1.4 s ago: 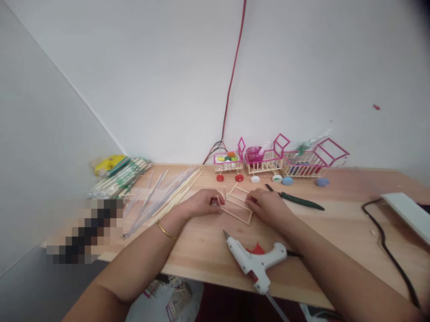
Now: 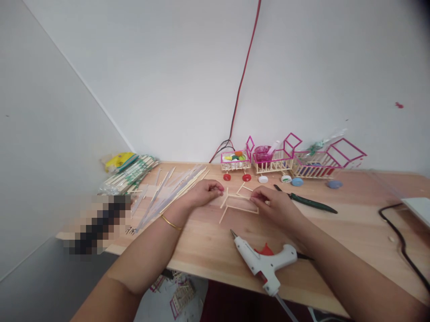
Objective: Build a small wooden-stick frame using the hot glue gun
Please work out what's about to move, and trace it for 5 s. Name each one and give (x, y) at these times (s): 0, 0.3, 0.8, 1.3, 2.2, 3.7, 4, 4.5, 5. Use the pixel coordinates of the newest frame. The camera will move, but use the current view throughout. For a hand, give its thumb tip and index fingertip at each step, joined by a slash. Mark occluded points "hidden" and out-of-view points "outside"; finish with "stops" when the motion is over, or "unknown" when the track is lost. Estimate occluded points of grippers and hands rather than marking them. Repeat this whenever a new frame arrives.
rectangular wooden-stick frame with corner post: (242, 203) (241, 204) (244, 200) (243, 193) (235, 174) (242, 179) (244, 187) (238, 205) (239, 209)
short wooden stick: (223, 215) (221, 215) (223, 210) (222, 208) (218, 200) (227, 205) (226, 210) (219, 217) (218, 220)
left hand: (224, 193)/(224, 192) (227, 196)/(227, 194) (228, 195)/(227, 195) (230, 197)/(226, 198) (223, 184)/(220, 186) (228, 187)/(227, 189) (229, 192)/(228, 194) (225, 200)/(223, 202) (215, 214)/(227, 221)
right hand: (254, 199)/(255, 202) (252, 197)/(253, 198) (254, 192)/(256, 192) (260, 184)/(258, 191) (261, 227)/(260, 229) (247, 204)/(246, 201) (250, 202)/(248, 189) (245, 213)/(244, 214) (244, 219)/(247, 221)

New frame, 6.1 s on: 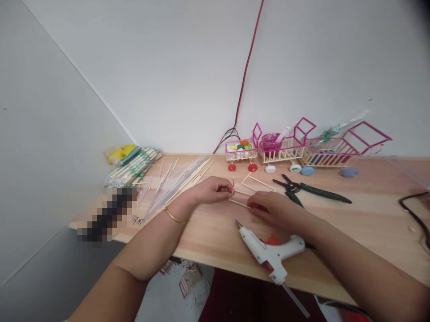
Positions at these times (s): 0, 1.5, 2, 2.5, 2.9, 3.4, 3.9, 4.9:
right hand: (253, 208)/(251, 211) (252, 208)/(251, 211) (252, 208)/(251, 212) (251, 207)/(251, 212) (252, 207)/(251, 211) (252, 206)/(251, 211) (252, 206)/(251, 211) (260, 195)/(258, 198)

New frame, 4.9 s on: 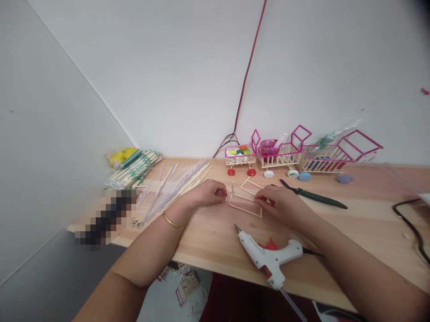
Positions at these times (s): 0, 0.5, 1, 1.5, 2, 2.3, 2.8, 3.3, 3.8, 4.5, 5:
rectangular wooden-stick frame with corner post: (245, 205) (246, 205) (245, 205) (245, 204) (244, 204) (244, 204) (244, 204) (244, 205) (243, 205) (241, 202) (243, 195)
short wooden stick: (226, 196) (228, 197) (228, 197) (228, 197) (228, 197) (229, 197) (229, 197) (229, 197) (229, 197) (228, 198) (233, 182)
right hand: (259, 200)/(257, 203) (258, 203)/(258, 208) (260, 198)/(258, 202) (254, 213)/(253, 208) (253, 213)/(253, 210) (252, 212)/(252, 210) (252, 212)/(252, 210) (252, 212)/(252, 210) (253, 213)/(252, 210) (253, 209)/(254, 213) (255, 202)/(255, 205)

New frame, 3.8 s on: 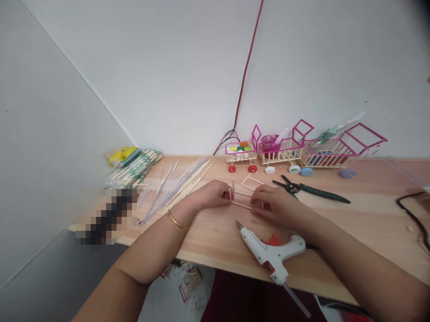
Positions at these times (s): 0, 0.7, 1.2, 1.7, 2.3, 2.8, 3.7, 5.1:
rectangular wooden-stick frame with corner post: (245, 201) (243, 199) (245, 192) (245, 191) (247, 191) (252, 189) (252, 181) (240, 201)
short wooden stick: (230, 194) (229, 194) (234, 178) (234, 179) (241, 178) (246, 178) hidden hidden
left hand: (229, 202)/(233, 201) (224, 199)/(229, 198) (232, 194)/(231, 190) (235, 194)/(233, 188) (239, 193)/(239, 189) (245, 197)/(247, 193) (230, 175)/(227, 169) (246, 191)/(245, 189)
right hand: (255, 210)/(254, 206) (255, 205)/(256, 209) (257, 198)/(257, 202) (258, 196)/(257, 200) (255, 197)/(252, 191) (259, 193)/(254, 192) (269, 182)/(271, 181) (254, 196)/(250, 189)

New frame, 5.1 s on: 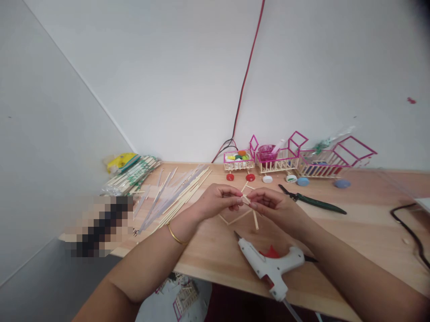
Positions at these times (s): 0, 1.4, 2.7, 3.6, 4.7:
rectangular wooden-stick frame with corner post: (239, 210) (237, 212) (244, 200) (245, 193) (247, 190)
left hand: (245, 201)/(244, 199) (244, 196)/(242, 202) (246, 199)/(243, 193) (234, 183)/(232, 183) (232, 186)/(231, 186)
right hand: (252, 206)/(248, 198) (249, 206)/(246, 201) (250, 202)/(248, 197) (252, 198)/(248, 196) (265, 187)/(258, 182)

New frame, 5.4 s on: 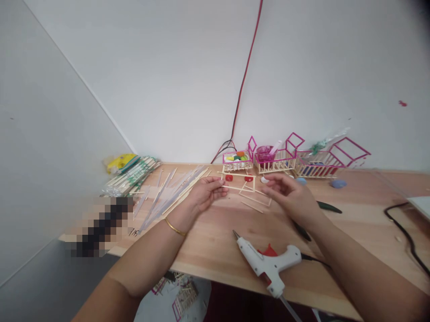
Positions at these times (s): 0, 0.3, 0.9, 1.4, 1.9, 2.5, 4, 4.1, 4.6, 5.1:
rectangular wooden-stick frame with corner post: (239, 182) (242, 187) (242, 189) (241, 190) (245, 192) (238, 182) (246, 205) (246, 205) (248, 205) (244, 205)
left hand: (225, 183)/(224, 182) (229, 186)/(228, 186) (228, 185)/(226, 184) (228, 185)/(225, 185) (231, 187)/(228, 186) (226, 182)/(222, 182) (240, 198)/(242, 197) (239, 198)/(242, 200) (241, 202)/(242, 203) (224, 179)/(222, 180)
right hand: (264, 188)/(265, 180) (256, 199)/(255, 180) (257, 200)/(255, 183) (257, 201)/(257, 185) (267, 185)/(265, 195) (258, 196)/(257, 195) (258, 199)/(256, 200) (256, 201)/(255, 200) (255, 200)/(251, 192) (268, 202)/(269, 204)

